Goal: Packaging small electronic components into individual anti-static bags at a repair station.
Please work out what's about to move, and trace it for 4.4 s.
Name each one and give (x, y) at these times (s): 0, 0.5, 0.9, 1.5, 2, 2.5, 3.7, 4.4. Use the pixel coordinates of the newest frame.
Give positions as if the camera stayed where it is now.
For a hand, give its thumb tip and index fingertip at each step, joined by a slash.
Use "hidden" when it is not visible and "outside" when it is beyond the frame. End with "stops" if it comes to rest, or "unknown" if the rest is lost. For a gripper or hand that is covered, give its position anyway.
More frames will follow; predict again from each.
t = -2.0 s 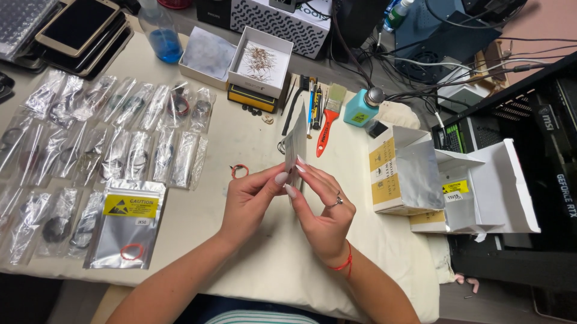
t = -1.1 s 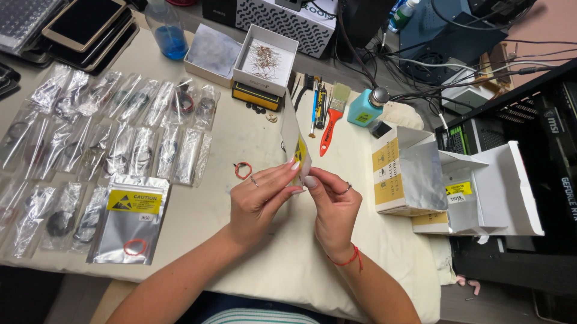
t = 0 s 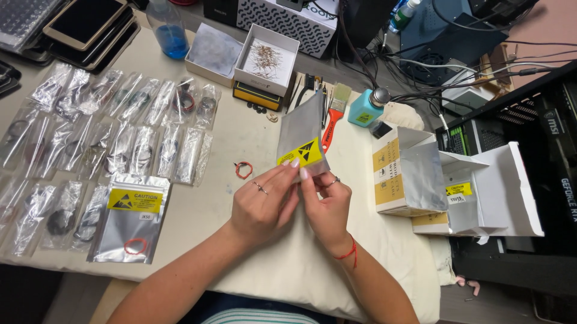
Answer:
silver anti-static bag with yellow label: (301, 140) (310, 173) (304, 174) (290, 156) (279, 176) (283, 182) (254, 155) (258, 164)
left hand: (295, 183)/(299, 167) (287, 176)/(293, 172) (284, 174)/(287, 171) (307, 200)/(307, 197) (298, 209)/(316, 165) (297, 214)/(317, 168) (280, 177)/(272, 130) (287, 192)/(253, 128)
right hand: (306, 174)/(304, 178) (300, 175)/(298, 178) (299, 175)/(298, 177) (309, 175)/(303, 165) (302, 189)/(309, 194) (307, 187)/(313, 194) (319, 163)/(321, 154) (295, 148)/(297, 143)

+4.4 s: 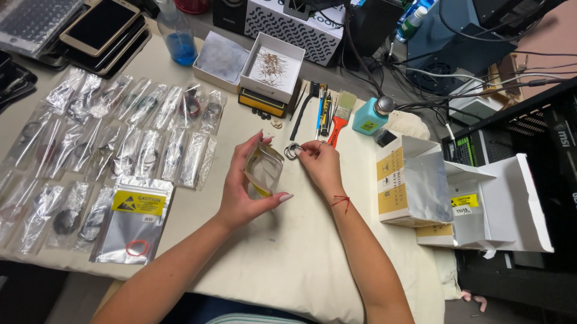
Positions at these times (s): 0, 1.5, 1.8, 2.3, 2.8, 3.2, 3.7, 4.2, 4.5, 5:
silver anti-static bag with yellow label: (262, 169) (273, 188) (272, 188) (274, 188) (290, 182) (291, 179) (281, 171) stops
black and white coiled cable: (293, 151) (279, 183) (274, 184) (274, 184) (297, 196) (296, 194) (292, 185) (286, 197) stops
left hand: (291, 197)/(258, 133) (299, 204)/(271, 158) (299, 202)/(269, 159) (298, 208)/(262, 161) (292, 190)/(270, 142) (293, 182)/(286, 184) (284, 167)/(281, 166) (278, 159)/(277, 158) (284, 176)/(271, 156) (262, 156)/(269, 167)
right hand: (300, 153)/(302, 148) (288, 191)/(288, 191) (283, 189)/(283, 191) (292, 198)/(298, 171) (314, 168)/(315, 164) (305, 164)/(314, 141) (297, 171)/(309, 171) (293, 160)/(305, 162) (291, 167)/(299, 155) (290, 186)/(295, 167)

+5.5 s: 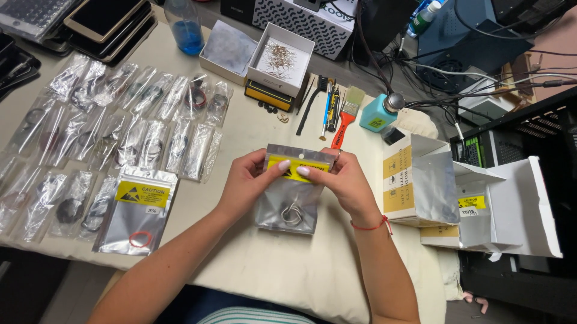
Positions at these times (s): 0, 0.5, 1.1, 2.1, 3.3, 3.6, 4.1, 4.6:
silver anti-static bag with yellow label: (292, 189) (290, 179) (291, 189) (290, 191) (285, 183) (283, 180) (279, 172) (195, 212)
black and white coiled cable: (291, 214) hidden hidden hidden hidden hidden (268, 199) (191, 239)
left hand: (292, 165)/(289, 163) (285, 159)/(284, 159) (291, 180)/(291, 175) (287, 173)/(291, 172) (268, 159)/(265, 164) (261, 152)/(258, 163) (261, 173)/(254, 167) (150, 217)/(148, 218)
right hand: (298, 174)/(306, 167) (296, 172)/(300, 166) (300, 181)/(296, 179) (298, 182)/(299, 182) (304, 180)/(306, 181) (313, 175)/(317, 178) (314, 157)/(314, 163) (198, 221)/(208, 217)

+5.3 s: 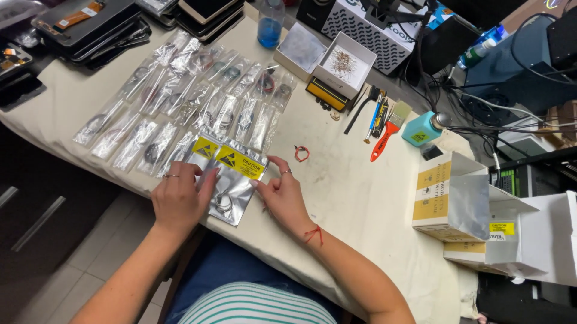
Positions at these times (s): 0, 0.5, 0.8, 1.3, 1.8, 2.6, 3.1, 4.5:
silver anti-static bag with yellow label: (469, 205) (469, 205) (469, 205) (471, 200) (502, 193) (386, 184) (379, 164) (396, 182)
left hand: (215, 171)/(197, 177) (355, 207)/(353, 203) (394, 220)/(388, 218) (385, 218)/(381, 216) (390, 208)/(388, 205) (389, 166)/(386, 167) (374, 152)/(365, 132) (382, 176)/(385, 167)
right hand: (254, 182)/(269, 159) (369, 212)/(365, 208) (465, 216)/(462, 209) (484, 212)/(493, 219) (501, 200)/(501, 200) (408, 165)/(421, 154) (396, 154)/(396, 156) (409, 171)/(407, 174)

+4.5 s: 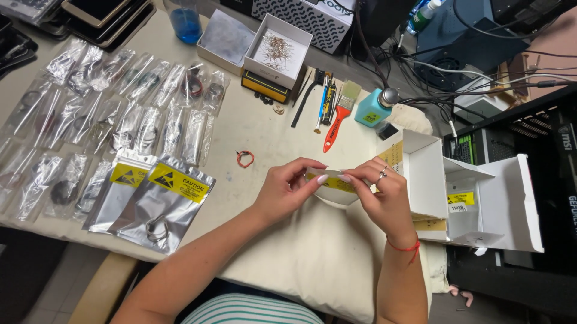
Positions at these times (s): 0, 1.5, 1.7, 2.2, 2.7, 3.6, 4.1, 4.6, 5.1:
silver anti-static bag with yellow label: (332, 186) (341, 215) (335, 251) (312, 254) (313, 215) (313, 210) (317, 162) (330, 146) (338, 155)
red coiled cable: (245, 158) (245, 158) (245, 158) (245, 163) (322, 151) hidden hidden hidden (331, 151)
left hand: (320, 180)/(322, 169) (329, 212)/(328, 212) (332, 234)/(321, 237) (332, 224)/(312, 235) (317, 189)/(299, 207) (309, 189)/(298, 199) (297, 160)/(291, 130) (306, 151)/(284, 126) (315, 167)/(314, 151)
right hand: (344, 173)/(341, 177) (345, 182)/(338, 195) (347, 156)/(330, 170) (247, 164)/(248, 154) (325, 152)/(332, 144) (331, 200)/(323, 202) (340, 173)/(337, 171) (374, 152)/(360, 144) (349, 170)/(349, 154)

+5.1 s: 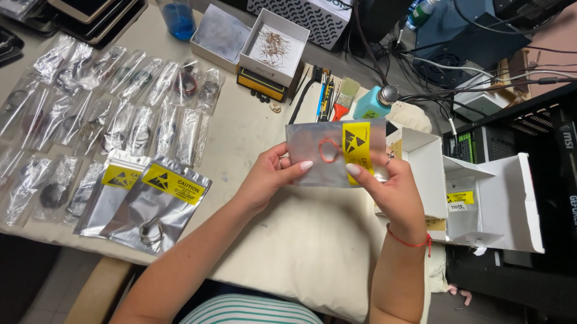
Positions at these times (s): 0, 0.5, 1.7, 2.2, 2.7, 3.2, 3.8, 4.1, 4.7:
silver anti-static bag with yellow label: (335, 154) (340, 164) (324, 189) (328, 180) (326, 180) (326, 178) (305, 174) (304, 171) (246, 136)
red coiled cable: (328, 149) (334, 166) (308, 193) hidden hidden hidden (291, 196) (292, 197) (244, 160)
left hand: (311, 166)/(310, 150) (318, 175)/(314, 155) (319, 177)/(314, 170) (322, 189)/(319, 184) (319, 194)/(317, 186) (321, 189)/(318, 184) (296, 151)/(300, 157) (296, 143)/(301, 149) (227, 112)/(235, 89)
right hand: (347, 169)/(346, 153) (340, 175)/(342, 159) (337, 194)/(341, 188) (336, 176)/(347, 142) (336, 169)/(349, 140) (337, 164)/(351, 143) (323, 162)/(331, 156) (335, 157)/(339, 150) (445, 241)/(448, 237)

